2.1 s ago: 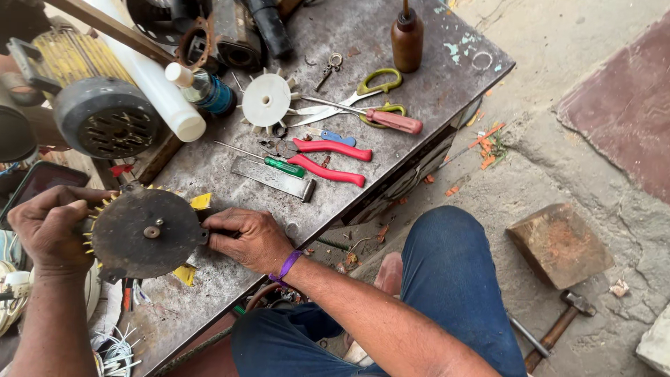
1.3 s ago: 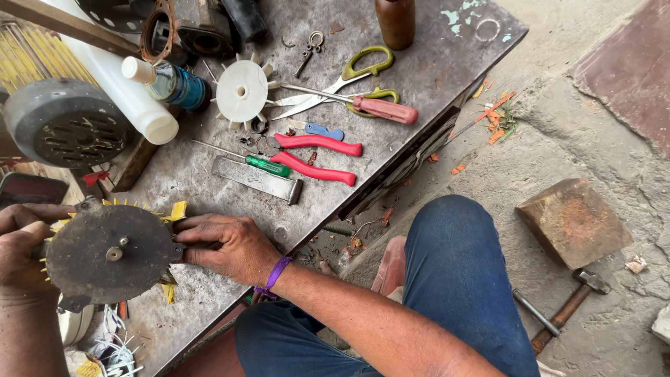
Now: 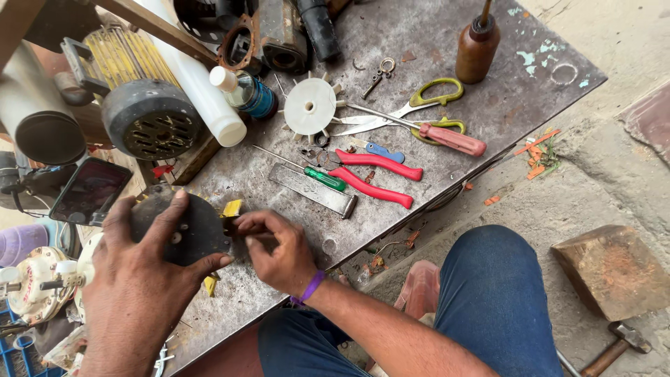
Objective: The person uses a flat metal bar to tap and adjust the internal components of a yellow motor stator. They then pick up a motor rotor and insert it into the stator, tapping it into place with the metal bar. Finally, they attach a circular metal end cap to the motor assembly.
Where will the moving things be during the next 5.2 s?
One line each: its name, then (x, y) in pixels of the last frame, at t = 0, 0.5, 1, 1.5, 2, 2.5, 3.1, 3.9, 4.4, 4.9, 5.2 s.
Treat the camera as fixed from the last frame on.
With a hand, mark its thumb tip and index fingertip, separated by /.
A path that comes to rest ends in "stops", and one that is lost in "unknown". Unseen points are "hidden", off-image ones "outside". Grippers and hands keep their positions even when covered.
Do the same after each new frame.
yellow finned motor: (180, 230) (182, 254) (198, 257) (210, 248) (214, 257) (215, 260) (220, 250) (194, 268) stops
flat metal bar: (312, 191) (312, 191) (312, 191) (312, 191) (312, 191) (312, 191) (312, 191) (349, 197) (357, 206) (327, 242) (390, 215)
left hand: (227, 267)/(181, 197) (234, 280)/(184, 200) (114, 230)/(147, 222) (149, 220)/(157, 213) (145, 238)/(152, 230) (119, 261)/(141, 249) (251, 287)/(112, 282) (260, 260)/(137, 254) (263, 254)/(134, 257) (262, 254)/(142, 252) (224, 253)/(162, 241)
right hand: (244, 243)/(237, 217) (241, 302)/(244, 198) (258, 298)/(235, 202) (276, 286)/(249, 198) (266, 299)/(238, 191) (293, 264)/(259, 197) (329, 200)/(331, 186) (319, 198)/(335, 184) (327, 207)/(335, 199) (313, 248)/(327, 236) (350, 218)/(367, 211)

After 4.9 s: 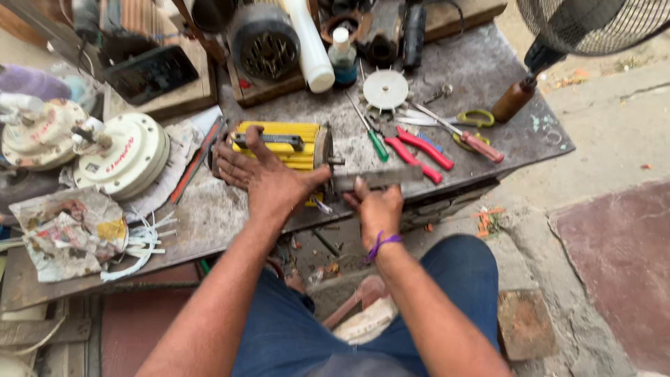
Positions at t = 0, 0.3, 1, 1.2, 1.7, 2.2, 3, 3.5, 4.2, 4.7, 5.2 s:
yellow finned motor: (277, 155) (281, 154) (281, 151) (278, 153) (274, 150) (274, 153) (274, 149) (277, 147) (273, 148) (269, 149) (268, 144)
flat metal bar: (377, 179) (445, 163) (398, 182) (402, 175) (376, 158) (427, 168) (384, 176) (381, 149) (374, 137) (408, 134) (388, 149)
left hand: (325, 170)/(246, 124) (314, 148)/(258, 125) (327, 165)/(251, 120) (325, 166)/(249, 122) (324, 167)/(245, 125) (321, 166)/(245, 126) (322, 163)/(244, 124) (324, 164)/(251, 125) (323, 162)/(247, 125) (320, 164)/(241, 126) (321, 158)/(242, 126)
right hand: (363, 181)/(374, 178) (412, 160)/(420, 162) (371, 178)/(381, 184) (381, 169)/(388, 170) (363, 155)/(371, 155) (388, 166)/(394, 166) (363, 173)/(371, 176) (387, 144)/(420, 143) (377, 133)/(402, 128) (387, 128)/(400, 132) (372, 147)/(388, 147)

